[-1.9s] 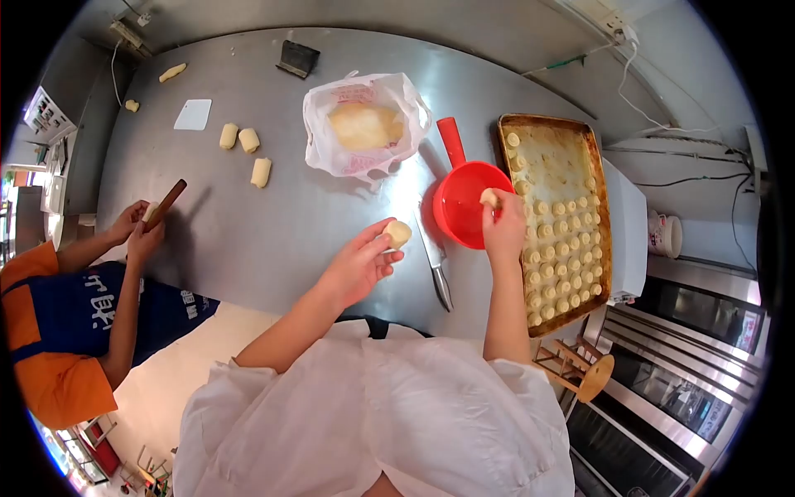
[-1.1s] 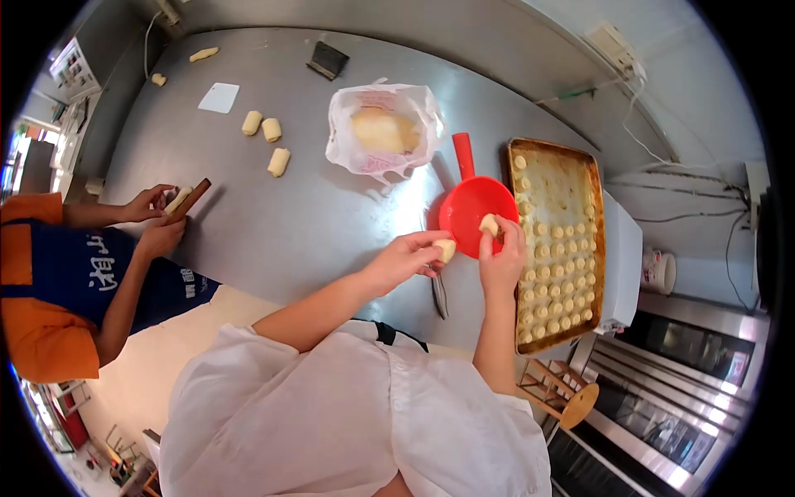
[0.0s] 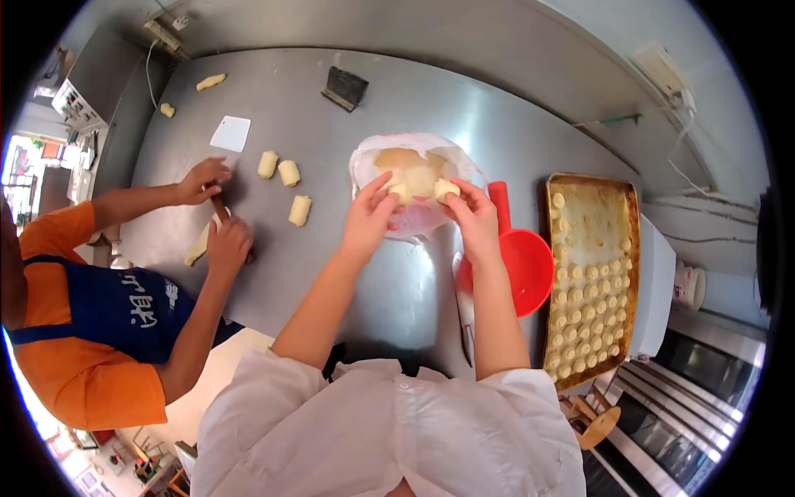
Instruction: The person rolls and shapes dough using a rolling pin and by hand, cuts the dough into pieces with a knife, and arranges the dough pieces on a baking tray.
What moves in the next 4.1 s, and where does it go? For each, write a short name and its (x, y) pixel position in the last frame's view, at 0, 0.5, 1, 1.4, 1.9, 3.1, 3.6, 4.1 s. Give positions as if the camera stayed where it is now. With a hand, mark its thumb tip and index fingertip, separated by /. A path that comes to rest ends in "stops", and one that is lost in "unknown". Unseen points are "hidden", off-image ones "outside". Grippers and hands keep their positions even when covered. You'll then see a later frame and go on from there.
white plastic bag of sesame seeds: (415, 176) (415, 176) (415, 176) (415, 176) (415, 176) (416, 179) (407, 244) (403, 225)
small round dough piece: (399, 193) (494, 286) (587, 269) hidden hidden (575, 231) stops
small round dough piece: (445, 190) (544, 298) (596, 272) (578, 249) stops
left hand: (399, 195)/(396, 175) (484, 281)/(493, 273) (585, 273)/(586, 258) (587, 238)/(592, 229) (576, 243)/(593, 223) (396, 197)/(374, 180) (376, 262)/(359, 239) (368, 244)/(372, 214)
right hand: (450, 194)/(449, 181) (557, 305)/(546, 292) (596, 277)/(603, 267) (579, 256)/(587, 242) (580, 261)/(596, 245) (427, 380)/(433, 368) (445, 333)/(450, 321) (437, 219)/(432, 198)

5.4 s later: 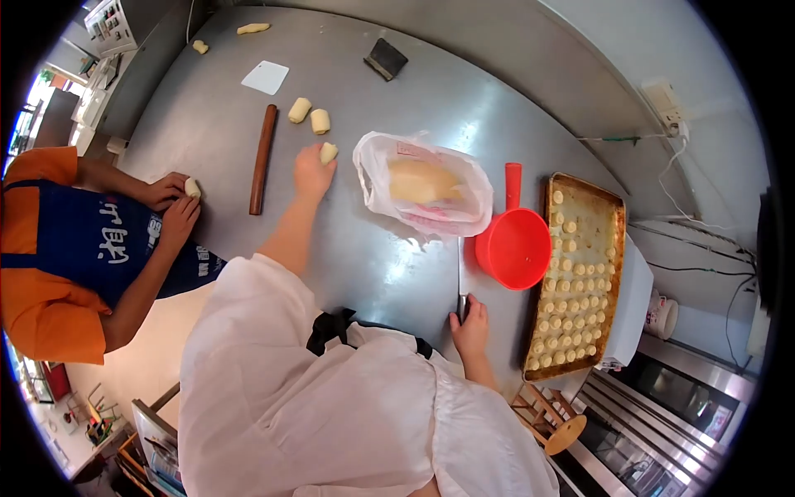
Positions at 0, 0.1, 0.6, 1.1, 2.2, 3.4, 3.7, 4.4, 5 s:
steel kitchen knife: (462, 288) (460, 287) (413, 279) (380, 263) (379, 258) (417, 284) (414, 284) (410, 280) (418, 277)
short dough roll: (328, 153) (326, 153) (371, 236) stops
rolled dough piece: (193, 188) (193, 188) (193, 188) (193, 188) (193, 188) (403, 260) stops
left hand: (333, 163)/(317, 141) (332, 161)/(317, 144) (372, 249)/(369, 226) (361, 252)/(352, 227) (326, 187)/(298, 170) (398, 279)/(395, 249) (400, 275)/(396, 255) (398, 276)/(395, 256) (335, 123)/(314, 121)
right hand: (454, 315)/(470, 296) (456, 311)/(469, 295) (422, 320)/(428, 306) (392, 299)/(395, 283) (391, 296)/(396, 283) (424, 321)/(429, 307) (421, 319)/(427, 309) (418, 318)/(422, 308) (429, 313)/(431, 299)

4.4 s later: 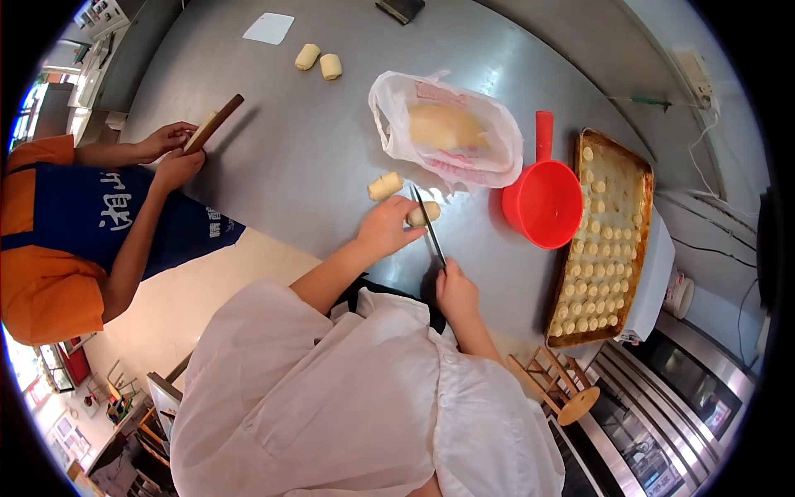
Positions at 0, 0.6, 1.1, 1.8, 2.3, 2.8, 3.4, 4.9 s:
steel kitchen knife: (432, 234) (442, 228) (422, 221) (342, 222) (341, 219) (353, 221) (398, 233) (383, 250)
short dough roll: (330, 66) (330, 62) (328, 131) (338, 201) stops
rolled dough piece: (307, 56) (307, 56) (307, 56) (307, 56) (307, 56) (307, 56) (317, 51) (377, 231)
left hand: (420, 228)/(417, 206) (348, 67)/(324, 67) (333, 141)/(322, 123) (336, 217)/(326, 200) (333, 216)/(326, 200) (325, 201)/(319, 186) (322, 60)/(309, 48) (374, 246)/(367, 227)
right hand: (441, 275)/(446, 264) (454, 269)/(456, 254) (438, 269)/(440, 252) (364, 262)/(367, 245) (366, 256)/(370, 252) (371, 254)/(376, 241) (405, 281)/(411, 265) (396, 291)/(401, 284)

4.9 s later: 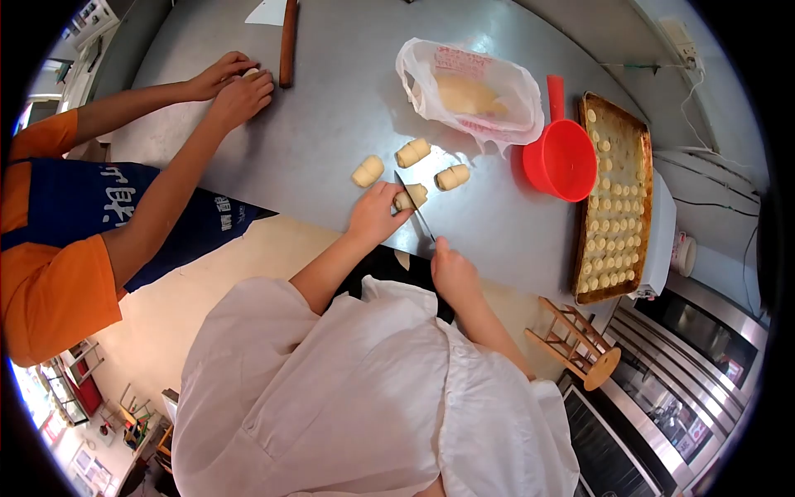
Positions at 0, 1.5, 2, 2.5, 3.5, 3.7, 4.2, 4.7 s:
steel kitchen knife: (419, 215) (513, 232) stops
rolled dough piece: (411, 196) (417, 209) (498, 198) (492, 197) (560, 218) (585, 219) (633, 150) (626, 150)
small round dough piece: hidden hidden (576, 165) (583, 150) (590, 228) (614, 220) (628, 174) (619, 169)
left hand: (410, 212)/(401, 193) (410, 221)/(406, 204) (501, 204)/(496, 186) (492, 199)/(489, 185) (559, 212)/(564, 209) (588, 217)/(587, 209) (637, 154)/(637, 140) (617, 156)/(619, 154)
right hand: (436, 257)/(441, 249) (433, 220)/(435, 205) (577, 172)/(581, 155) (580, 158)/(583, 144) (587, 234)/(598, 220) (613, 226)/(620, 214) (627, 175)/(631, 169) (615, 172)/(623, 165)

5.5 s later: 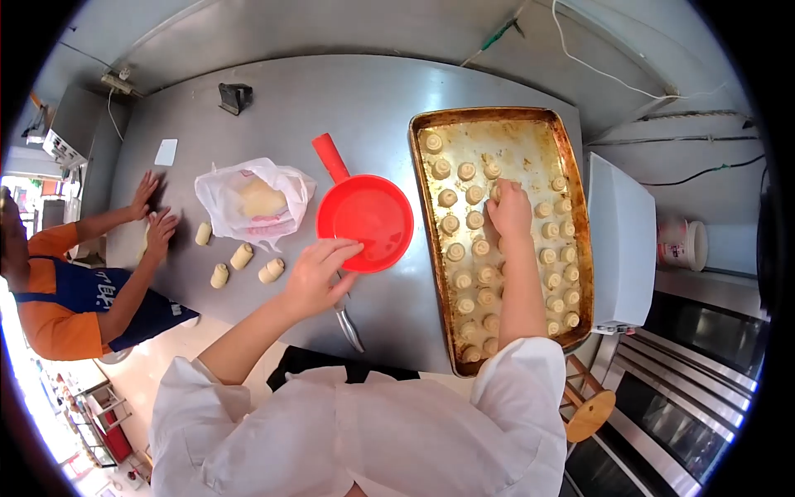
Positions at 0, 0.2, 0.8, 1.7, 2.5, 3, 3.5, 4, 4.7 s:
rolled dough piece: (491, 169) (491, 169) (504, 178) (225, 279) (246, 257) (261, 242) (423, 206) (500, 164) (494, 166)
small round dough piece: (497, 193) (511, 196) (526, 325) (258, 193) (264, 192) (318, 245) (504, 222) (504, 189) (499, 193)
left hand: (352, 274)/(361, 247) (435, 234)/(447, 205) (504, 185)/(504, 177) (223, 288)/(226, 269) (248, 203)/(248, 192) (240, 241)/(261, 233) (423, 219)/(429, 195) (500, 167)/(506, 156) (450, 246)/(467, 232)
right hand: (493, 199)/(499, 183) (506, 201)/(513, 188) (537, 328)/(531, 312) (257, 194)/(256, 183) (265, 199)/(268, 185) (327, 251)/(316, 238) (501, 229)/(519, 215) (498, 193)/(514, 178) (485, 250)/(504, 231)

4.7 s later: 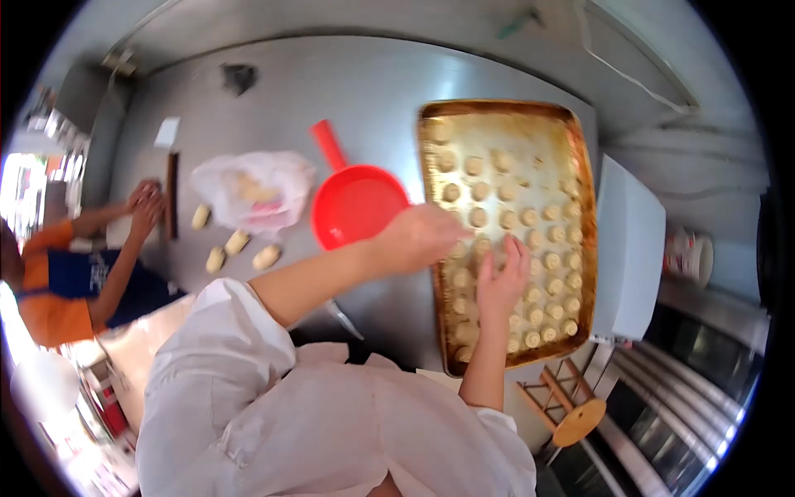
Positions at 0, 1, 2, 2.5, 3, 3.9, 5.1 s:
rolled dough piece: (266, 257) (261, 275) (277, 251) (278, 263) (285, 258) hidden (381, 241)
small round dough piece: hidden hidden (267, 256) (353, 210) (350, 229) (255, 174) (471, 238)
left hand: (449, 247)/(468, 234) (254, 283)/(247, 269) (273, 252)/(277, 240) (265, 264)/(276, 252) (265, 257)/(283, 247) (234, 186)/(232, 173) (371, 237)/(386, 226)
right hand: (486, 252)/(508, 234) (259, 282)/(260, 266) (266, 261)/(265, 244) (352, 212)/(352, 199) (349, 229)/(353, 216) (255, 172)/(255, 162) (482, 241)/(473, 231)

